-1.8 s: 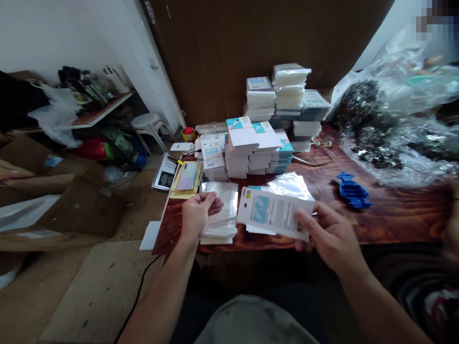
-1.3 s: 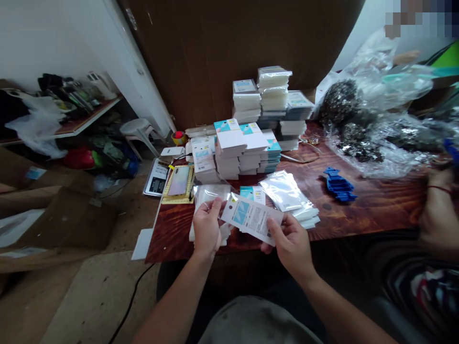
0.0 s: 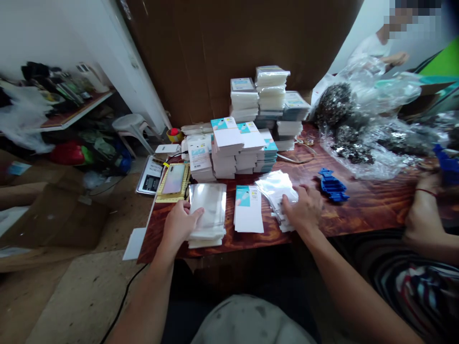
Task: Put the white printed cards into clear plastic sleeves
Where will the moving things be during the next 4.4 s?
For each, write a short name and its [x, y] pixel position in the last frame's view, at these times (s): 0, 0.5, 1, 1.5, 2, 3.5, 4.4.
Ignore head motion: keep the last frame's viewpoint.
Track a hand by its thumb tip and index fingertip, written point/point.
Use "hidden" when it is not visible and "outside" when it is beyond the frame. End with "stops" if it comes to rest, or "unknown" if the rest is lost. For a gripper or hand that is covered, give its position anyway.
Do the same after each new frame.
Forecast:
white printed card: [249, 207] [250, 209] [239, 233] [235, 210] [222, 204] [282, 192] [282, 192]
clear plastic sleeve: [208, 208] [207, 208] [206, 198] [226, 207] [224, 206] [283, 194] [283, 194]
white printed card: hidden hidden [250, 195] [250, 195] [250, 195] [251, 211] [250, 210]
left hand: [202, 208]/[191, 206] [190, 204]/[189, 207] [204, 193]/[204, 196] [224, 205]/[223, 203] [233, 213]/[233, 210] [206, 194]/[204, 196] [216, 199]/[215, 199]
right hand: [284, 195]/[289, 188] [259, 232]/[255, 232] [259, 228]/[253, 229] [250, 214]/[248, 212] [240, 216]/[243, 206] [261, 233]/[259, 238] [266, 211]/[272, 221]

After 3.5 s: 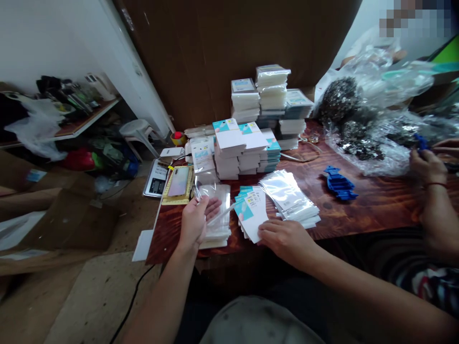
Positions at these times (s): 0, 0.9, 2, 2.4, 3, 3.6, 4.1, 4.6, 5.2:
white printed card: [255, 212] [253, 212] [285, 193] stops
clear plastic sleeve: [212, 202] [211, 203] [286, 196] stops
white printed card: hidden hidden [255, 210] [255, 210] [255, 215] [247, 233] [244, 216] [227, 208] [240, 199]
clear plastic sleeve: hidden hidden [213, 209] [212, 208] [213, 206] [210, 198] [211, 206] [226, 209] [242, 204]
left hand: [209, 196]/[208, 199] [219, 201]/[219, 201] [207, 208]/[196, 205] [198, 207]/[196, 210] [212, 197]/[210, 201] [215, 195]/[214, 199] [218, 200]/[217, 204] [229, 208]/[232, 203] [241, 221]/[237, 217]
right hand: [266, 234]/[264, 239] [270, 211]/[276, 222] [294, 193]/[298, 190] [260, 236]/[256, 227] [263, 241]/[265, 245] [269, 224]/[276, 231] [264, 213]/[268, 220] [247, 216]/[252, 207] [263, 201]/[262, 201]

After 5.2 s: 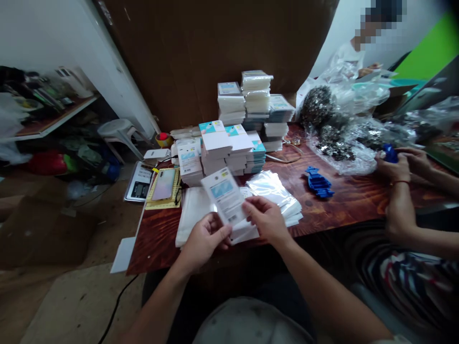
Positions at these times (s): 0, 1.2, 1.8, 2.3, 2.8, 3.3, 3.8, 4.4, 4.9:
white printed card: [227, 201] [271, 192] [271, 192] [271, 192] [271, 192] [271, 192] [271, 192] [271, 192] hidden
clear plastic sleeve: [229, 205] [273, 194] [273, 194] [273, 194] [273, 194] [273, 194] [273, 194] [273, 194] hidden
white printed card: hidden [242, 210] [246, 209] [236, 203] [240, 227] [240, 225] [239, 210] [217, 204] [255, 185]
clear plastic sleeve: hidden [201, 210] [200, 211] [199, 205] [200, 206] [202, 200] [200, 211] [217, 206] [256, 189]
left hand: [229, 222]/[225, 219] [186, 206]/[190, 209] [189, 200]/[183, 197] [210, 209]/[210, 208] [207, 198]/[205, 203] [207, 205]/[202, 209] [206, 204]/[203, 207] [216, 208]/[219, 205] [210, 209]/[206, 209]
right hand: [250, 201]/[249, 201] [254, 231]/[250, 236] [266, 213]/[265, 214] [254, 201]/[259, 208] [260, 221]/[265, 228] [259, 215]/[264, 221] [259, 207]/[262, 214] [234, 217]/[238, 213] [262, 196]/[264, 191]

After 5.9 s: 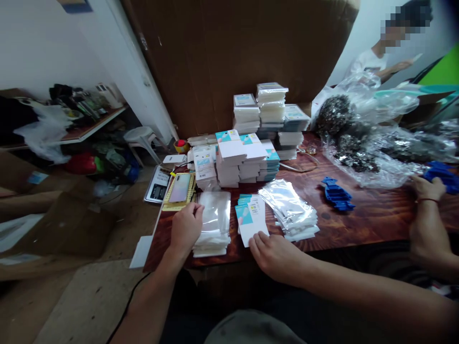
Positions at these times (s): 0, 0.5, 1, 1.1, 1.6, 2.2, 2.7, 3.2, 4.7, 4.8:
white printed card: [253, 221] [254, 224] [250, 221] [244, 230] [239, 215] [224, 208] [205, 203] [215, 197] [222, 204] [225, 198]
clear plastic sleeve: [213, 216] [214, 214] [210, 214] [209, 214] [201, 206] [222, 208] [207, 204] [218, 200] [222, 206] [227, 200]
left hand: [203, 207]/[203, 211] [216, 205]/[214, 207] [215, 202]/[212, 207] [215, 202]/[212, 207] [215, 204]/[215, 205] [221, 211]/[221, 206] [222, 214]/[224, 210] [228, 212]/[227, 218] [206, 214]/[211, 226] [190, 221]/[190, 221]
right hand: [260, 251]/[254, 245] [261, 255]/[259, 258] [275, 216]/[276, 225] [265, 221]/[266, 230] [256, 214]/[259, 221] [240, 206]/[245, 214] [229, 210]/[232, 218] [235, 202]/[236, 206] [239, 210]/[232, 208] [244, 209]/[238, 210]

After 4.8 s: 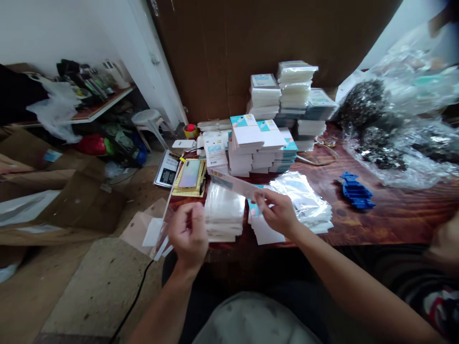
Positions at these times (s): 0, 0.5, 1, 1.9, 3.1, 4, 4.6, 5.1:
white printed card: [238, 186] [247, 194] [291, 174] [301, 193] stops
clear plastic sleeve: [240, 188] [249, 196] [293, 176] [303, 195] stops
white printed card: [266, 225] [266, 225] [266, 225] [263, 213] [193, 201] [240, 194] [264, 191] [269, 204]
clear plastic sleeve: hidden hidden [224, 205] [224, 205] [216, 216] [228, 208] [226, 199] [224, 194]
loose clear plastic sleeves: [149, 230] [166, 224] [170, 215] hidden hidden hidden hidden hidden
left hand: [203, 207]/[202, 207] [190, 252]/[187, 230] [181, 236]/[189, 217] [220, 219]/[220, 219] [212, 207]/[210, 196] [222, 192]/[216, 187] [227, 190]/[222, 189] [233, 191]/[233, 193]
right hand: [258, 199]/[251, 200] [264, 200]/[260, 202] [315, 196]/[310, 184] [265, 243]/[260, 243] [220, 185]/[221, 192] unknown

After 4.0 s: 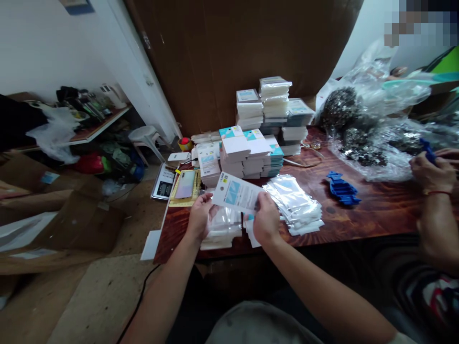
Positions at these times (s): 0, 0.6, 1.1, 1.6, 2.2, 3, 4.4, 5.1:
white printed card: [228, 200] [252, 194] [258, 206] [253, 194] [231, 195] [231, 195] [293, 191] [293, 191]
clear plastic sleeve: [222, 214] [220, 205] [217, 201] [219, 200] [224, 196] [232, 198] [294, 194] [294, 194]
white printed card: [259, 226] [259, 226] [259, 226] [259, 226] [259, 226] [259, 226] [256, 213] [249, 204]
clear plastic sleeve: hidden hidden hidden hidden hidden hidden [221, 209] [217, 197]
left hand: [214, 199]/[209, 195] [220, 197]/[215, 196] [226, 198]/[226, 200] [229, 198]/[230, 201] [229, 203]/[230, 201] [234, 204]/[235, 202] [212, 209]/[196, 201] [224, 195]/[220, 191]

